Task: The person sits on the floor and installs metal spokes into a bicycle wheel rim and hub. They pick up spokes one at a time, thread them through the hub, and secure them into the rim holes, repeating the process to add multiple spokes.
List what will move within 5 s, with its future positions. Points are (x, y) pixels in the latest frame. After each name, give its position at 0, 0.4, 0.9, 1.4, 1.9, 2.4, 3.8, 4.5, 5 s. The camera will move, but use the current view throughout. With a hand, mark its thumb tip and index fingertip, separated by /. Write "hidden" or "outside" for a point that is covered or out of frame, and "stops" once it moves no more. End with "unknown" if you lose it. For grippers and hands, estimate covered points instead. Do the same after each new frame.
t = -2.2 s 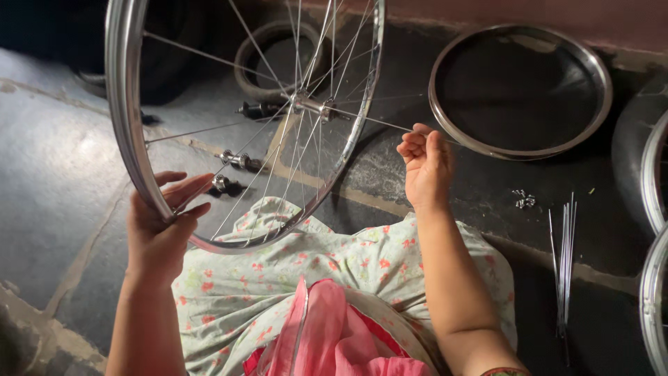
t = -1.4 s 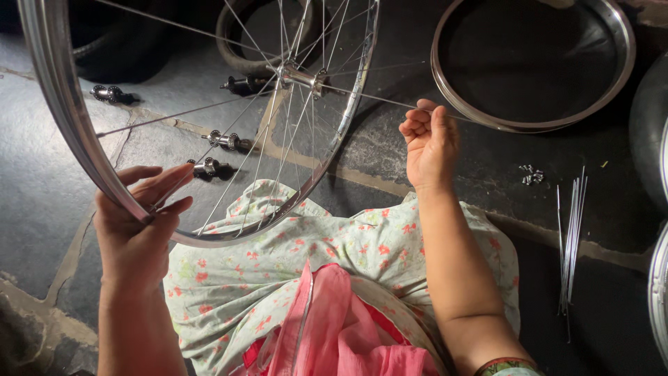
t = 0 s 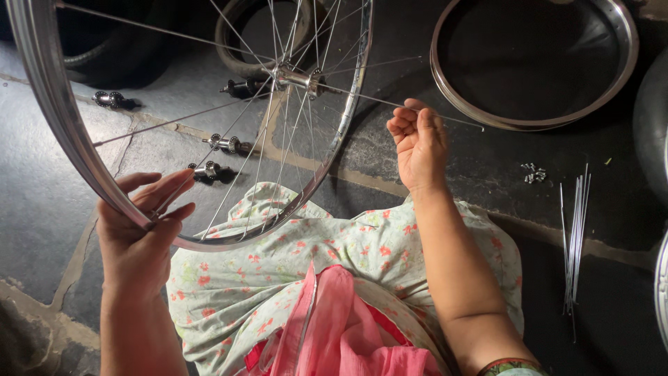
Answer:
silver spoked bicycle wheel: (284, 77) (287, 78) (298, 98) (289, 97) (285, 110) (295, 110) (288, 110) (283, 109) (267, 130)
thin metal spoke: (401, 106) (400, 108) (360, 111) (322, 102) hidden hidden (222, 57) (183, 170) (233, 146)
left hand: (176, 215)/(147, 177) (179, 219)/(152, 180) (197, 260)/(168, 208) (117, 288)/(141, 176) (243, 99)/(250, 94) (200, 87)/(199, 89) outside (71, 225)/(138, 192) (185, 209)/(166, 145)
right hand: (427, 110)/(411, 103) (418, 112)/(405, 102) (390, 112)/(393, 110) (360, 128)/(350, 113) (354, 131)/(347, 126) (350, 135)/(351, 125) (341, 140)/(340, 132) (333, 145)/(332, 126) (276, 126)/(264, 120)

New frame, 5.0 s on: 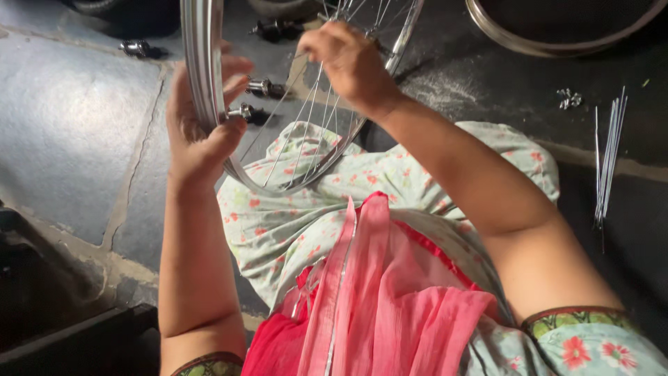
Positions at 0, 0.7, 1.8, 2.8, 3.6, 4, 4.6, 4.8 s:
silver spoked bicycle wheel: (311, 52) (341, 7) (320, 13) (314, 15) outside outside outside outside
thin metal spoke: (273, 75) hidden (285, 86) hidden hidden (275, 26) (269, 38) hidden
left hand: (239, 127)/(218, 63) (285, 153)/(270, 123) (274, 133)/(254, 90) (283, 138)/(270, 101) (253, 124)/(233, 103) (213, 103)/(200, 67) (223, 111)/(212, 71) (248, 110)/(238, 72)
right hand: (315, 54)/(304, 46) (249, 102)/(266, 51) (297, 84)/(296, 81) (284, 86)/(280, 60) (566, 79)/(564, 81) (552, 78)/(557, 82) (563, 87)/(565, 88) (541, 77)/(542, 61)

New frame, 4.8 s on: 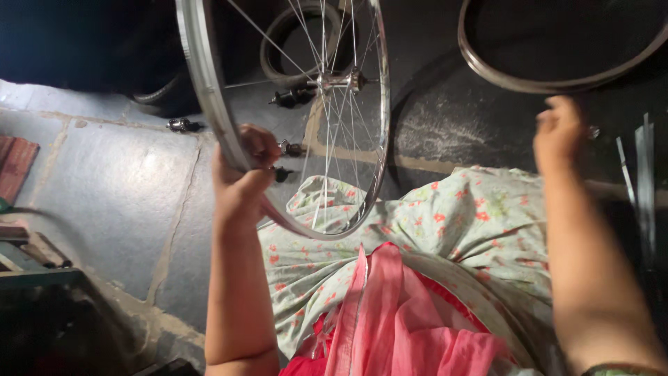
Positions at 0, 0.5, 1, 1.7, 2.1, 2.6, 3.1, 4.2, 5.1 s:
silver spoked bicycle wheel: (324, 80) (350, 91) (370, 88) (354, 103) (350, 102) (350, 103) (351, 104) (337, 121) (340, 113)
small spoke nipple: hidden hidden hidden hidden (481, 180) (406, 158) (412, 157) (411, 180) (410, 170)
left hand: (264, 177)/(254, 149) (392, 159)/(382, 143) (406, 151)/(419, 144) (401, 157)/(411, 153) (411, 148)/(417, 148) (412, 149)/(416, 147) (418, 147)/(422, 146) (409, 170)/(416, 162) (414, 164)/(423, 150)
right hand: (551, 110)/(548, 95) (396, 255)/(394, 248) (405, 248)/(402, 242) (414, 257)/(412, 250) (480, 189)/(480, 181) (411, 159)/(405, 157) (417, 159)/(411, 157) (425, 196)/(408, 180) (426, 175)/(410, 174)

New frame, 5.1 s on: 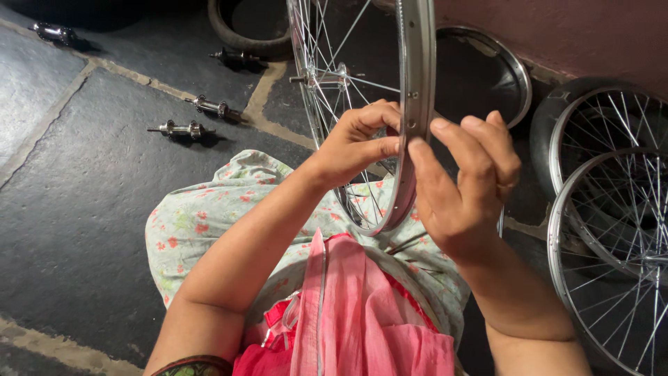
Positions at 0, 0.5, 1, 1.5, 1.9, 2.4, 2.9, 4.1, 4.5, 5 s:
left hand: (401, 145)/(408, 135) (411, 144)/(417, 142) (415, 140)/(416, 135) (405, 138)/(418, 129) (401, 143)/(408, 132) (397, 129)/(409, 125) (391, 132)/(399, 120) (392, 127)/(403, 126) (378, 80)/(383, 78) (394, 81)/(395, 88)
right hand: (422, 151)/(415, 146) (420, 148)/(420, 148) (428, 142)/(428, 138) (420, 152)/(415, 145) (408, 161)/(421, 148) (373, 202)/(408, 183) (370, 202)/(398, 179) (365, 202)/(388, 178) stops

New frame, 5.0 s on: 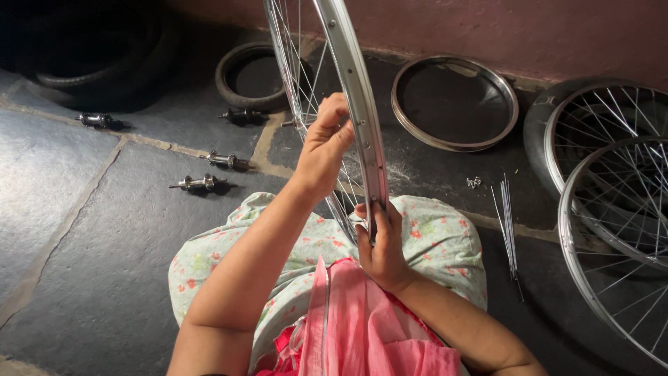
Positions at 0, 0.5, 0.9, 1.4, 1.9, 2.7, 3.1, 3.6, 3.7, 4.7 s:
silver spoked bicycle wheel: (326, 117) (296, 103) (293, 113) (281, 120) (267, 116) (307, 93) (286, 101) (282, 112) (283, 115) (294, 115)
thin metal spoke: hidden hidden hidden hidden hidden hidden hidden (517, 247) (521, 243) (370, 126)
left hand: (362, 121)/(365, 126) (267, 142)/(246, 84) (231, 191)/(208, 149) (223, 248)/(209, 217) (236, 251)/(209, 233) (264, 69)/outside (246, 132)/(224, 63) (251, 86)/(215, 15) (230, 112)/(209, 37) (195, 168)/(176, 89)
right hand: (362, 228)/(373, 204) (310, 251)/(307, 213) (487, 227)/(514, 214) (505, 261)/(510, 257) (514, 266)/(515, 266) (518, 263)/(520, 266) (521, 258)/(524, 262) (537, 269)/(541, 269) (551, 267)/(556, 270) (415, 164)/(417, 166)

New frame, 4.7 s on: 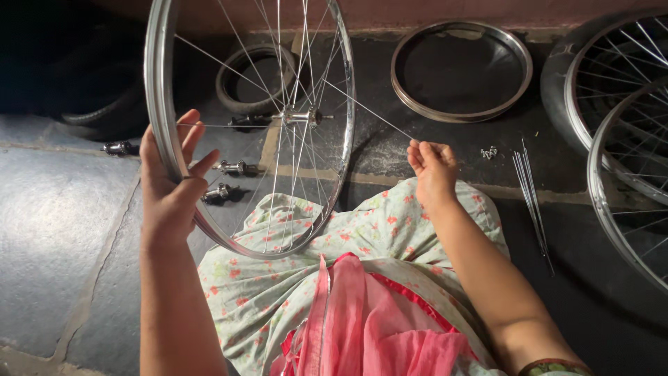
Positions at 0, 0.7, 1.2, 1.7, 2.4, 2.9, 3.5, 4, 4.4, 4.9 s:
silver spoked bicycle wheel: (285, 117) (285, 117) (284, 118) (289, 113) (301, 109) (306, 110) (298, 118) (292, 116) (293, 114) (285, 117)
thin metal spoke: (371, 112) (373, 141) (370, 140) (366, 125) (284, 103) (274, 99) (238, 101) (219, 73) (236, 54) (233, 65)
left hand: (199, 186)/(166, 114) (200, 184)/(168, 113) (196, 186)/(162, 113) (206, 185)/(174, 112) (241, 197)/(217, 133) (223, 117)/(236, 114) (221, 92)/(223, 91) (207, 64)/(209, 72) (243, 31)/(217, 45) (207, 42)/(218, 54)
right hand: (423, 144)/(426, 145) (424, 165)/(427, 166) (437, 168)/(441, 169) (423, 136)/(423, 138) (326, 113)/(334, 102) (328, 121)/(334, 103) (322, 131)/(329, 112) (316, 129)/(323, 109) (314, 126)/(322, 105) (309, 128)/(317, 105)

